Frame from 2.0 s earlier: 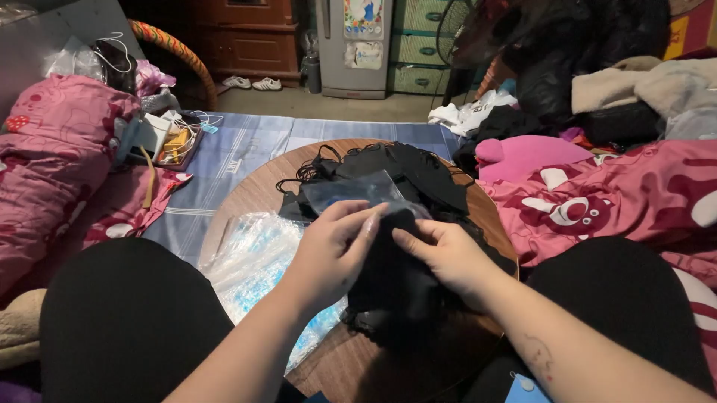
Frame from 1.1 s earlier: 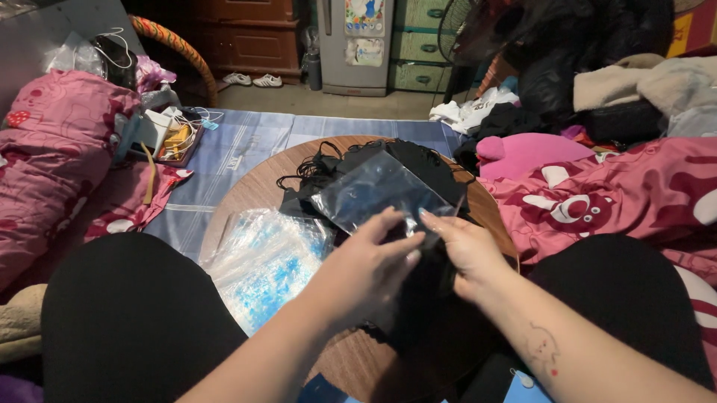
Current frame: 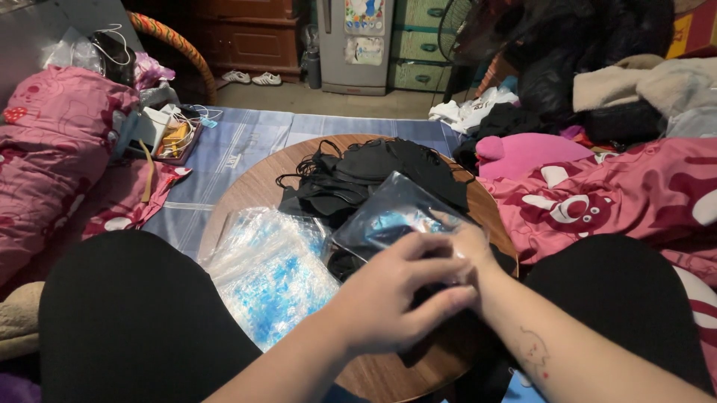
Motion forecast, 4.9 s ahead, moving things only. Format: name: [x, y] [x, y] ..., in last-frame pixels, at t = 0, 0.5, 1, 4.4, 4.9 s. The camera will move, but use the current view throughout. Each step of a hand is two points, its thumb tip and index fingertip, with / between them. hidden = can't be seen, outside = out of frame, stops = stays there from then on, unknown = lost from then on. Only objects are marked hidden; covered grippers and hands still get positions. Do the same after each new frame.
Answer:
clear plastic bag: [398, 222] [412, 244] [388, 219] hidden hidden
stack of black face masks: [406, 246] [392, 242] [384, 225] hidden hidden
left hand: [465, 299]/[469, 276] [366, 218]/[357, 237] [357, 195]/[355, 216] [373, 254]/[369, 263] [375, 258]/[371, 266]
right hand: [445, 228]/[432, 217] [399, 234]/[408, 218] [461, 187]/[424, 217] unknown

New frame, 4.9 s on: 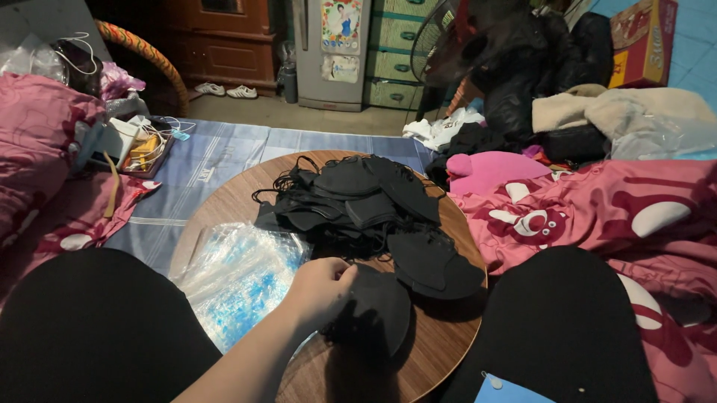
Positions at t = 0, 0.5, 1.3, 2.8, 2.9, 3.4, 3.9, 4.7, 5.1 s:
black face mask: [431, 262] [431, 262] [410, 261] [349, 246] [341, 241] [325, 238] [336, 243] [327, 237] [332, 238]
black face mask: hidden hidden hidden hidden [419, 268] [417, 266] [412, 247] [373, 248] [393, 240]
left hand: [353, 268]/[348, 276] [355, 273]/[350, 280] [352, 272]/[347, 278] [343, 272]/[351, 268] [334, 250]/[344, 257] [324, 238]/[336, 253] [332, 260]/[335, 245] [335, 259]/[342, 254] [345, 242]/[358, 265]

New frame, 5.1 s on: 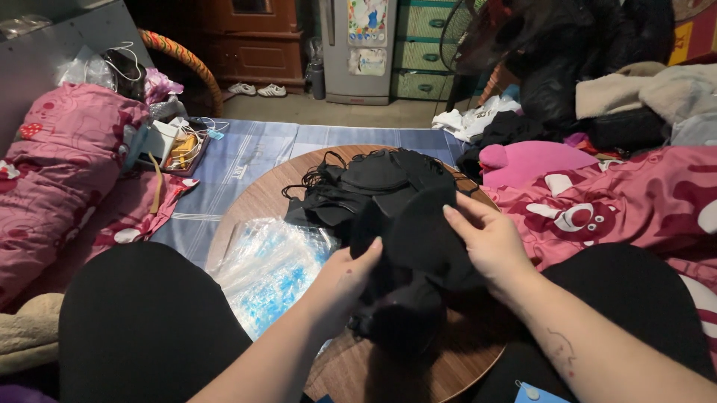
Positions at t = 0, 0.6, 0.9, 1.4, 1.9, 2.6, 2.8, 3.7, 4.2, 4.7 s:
black face mask: [365, 233] [384, 249] [384, 250] [394, 254] [381, 240] [361, 234] [362, 235] [374, 236] [368, 235] [356, 227]
black face mask: [426, 235] [404, 254] [404, 255] [405, 258] hidden hidden hidden hidden hidden hidden
black face mask: hidden hidden hidden hidden hidden [448, 263] [448, 264] [436, 262] [412, 255] [406, 222]
left hand: [378, 237]/[391, 261] [396, 241]/[412, 269] [399, 244]/[408, 268] [405, 260]/[403, 281] [383, 230]/[383, 258] [351, 223]/[362, 247] [351, 223]/[360, 245] [376, 242]/[378, 252] [376, 245]/[378, 256] [368, 226]/[377, 254]
right hand: [449, 215]/[451, 199] [418, 235]/[413, 218] [415, 236]/[411, 222] [408, 237]/[405, 208] [419, 253]/[420, 225] [462, 308]/[458, 255] [461, 308]/[459, 258] [442, 239]/[436, 234] [428, 246]/[431, 238] [434, 218]/[443, 213]

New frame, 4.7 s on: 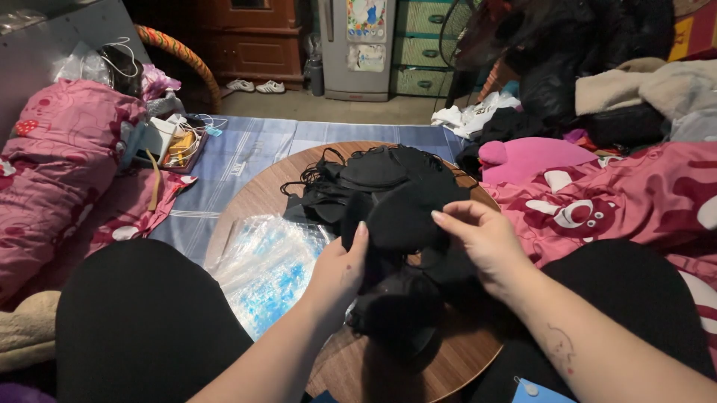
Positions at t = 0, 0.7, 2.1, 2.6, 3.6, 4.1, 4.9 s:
black face mask: [355, 224] [360, 231] [386, 245] [394, 251] [359, 227] [364, 231] [392, 252]
black face mask: [406, 219] [427, 207] [402, 250] [405, 256] hidden hidden hidden
black face mask: hidden hidden hidden hidden [444, 260] [446, 266] [423, 277]
left hand: [368, 223]/[377, 251] [352, 216]/[362, 246] [403, 235]/[408, 260] [404, 257]/[404, 282] [346, 212]/[362, 237] [351, 215]/[365, 241] [398, 262]/[389, 273]
right hand: [434, 216]/[442, 210] [450, 196]/[458, 186] [413, 230]/[414, 208] [399, 248]/[393, 212] [450, 300]/[449, 255] [445, 273]/[446, 255] [418, 270]/[415, 269]

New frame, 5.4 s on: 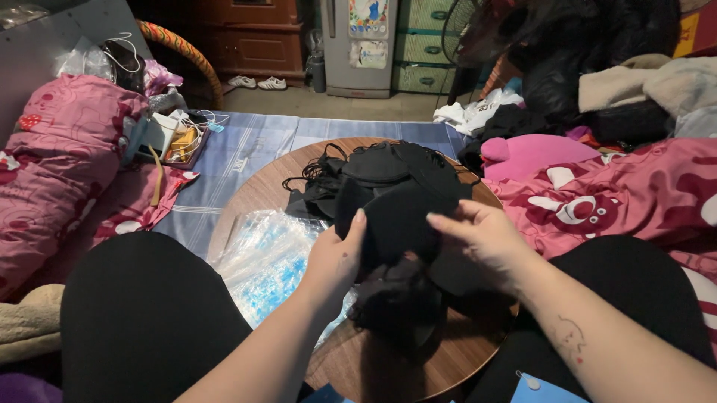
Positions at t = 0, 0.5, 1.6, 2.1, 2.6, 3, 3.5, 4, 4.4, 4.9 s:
black face mask: [351, 215] [375, 227] [393, 243] [394, 249] [371, 227] [354, 223] [371, 226] [375, 228] [388, 231] [352, 211]
black face mask: [406, 222] [414, 236] [409, 248] [405, 253] hidden hidden hidden hidden hidden hidden
black face mask: hidden hidden hidden hidden hidden [447, 261] [449, 260] [421, 258] [426, 260] [408, 220]
left hand: [360, 213]/[366, 236] [403, 225]/[401, 252] [407, 249]/[407, 271] [402, 256]/[398, 285] [356, 206]/[365, 250] [330, 205]/[344, 239] [363, 213]/[366, 261] [378, 241]/[375, 259] [386, 257]/[386, 262] [361, 218]/[370, 243]
right hand: [426, 217]/[438, 218] [426, 221]/[424, 201] [413, 225]/[416, 199] [400, 236]/[393, 207] [422, 238]/[424, 215] [443, 301]/[447, 242] [450, 279]/[449, 255] [435, 237]/[429, 233] [432, 241]/[424, 240] [437, 216]/[446, 214]

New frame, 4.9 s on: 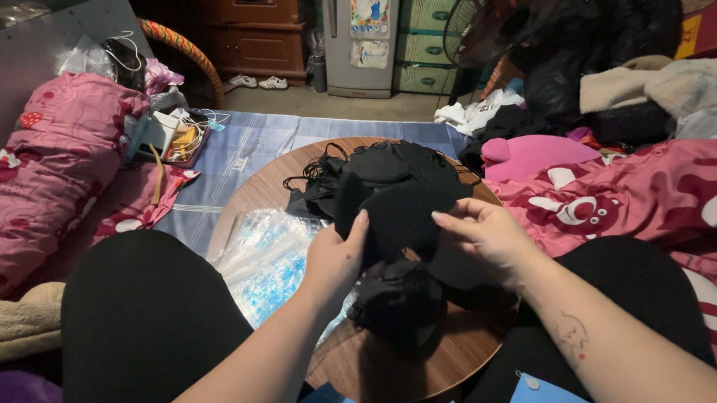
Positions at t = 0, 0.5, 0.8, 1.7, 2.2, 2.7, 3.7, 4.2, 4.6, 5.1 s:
black face mask: [352, 210] [376, 227] [378, 231] [391, 242] [394, 244] [399, 242] [394, 251] [357, 215] [352, 218] [359, 218]
black face mask: [408, 219] [425, 236] [412, 245] [406, 249] [407, 248] [409, 245] hidden hidden hidden hidden
left hand: [361, 218]/[370, 242] [400, 223]/[407, 254] [397, 235]/[410, 260] [402, 240]/[408, 267] [404, 242]/[409, 269] [405, 251]/[401, 264] [389, 265]/[387, 250] [338, 199]/[344, 225] [349, 195]/[344, 223] [356, 207]/[357, 229]
right hand: [437, 216]/[446, 214] [437, 211]/[442, 197] [427, 223]/[425, 207] [417, 233]/[413, 215] [419, 229]/[412, 212] [416, 215]/[419, 189] [390, 250]/[396, 191] [421, 236]/[424, 215] [442, 300]/[437, 250] [449, 264]/[444, 258]

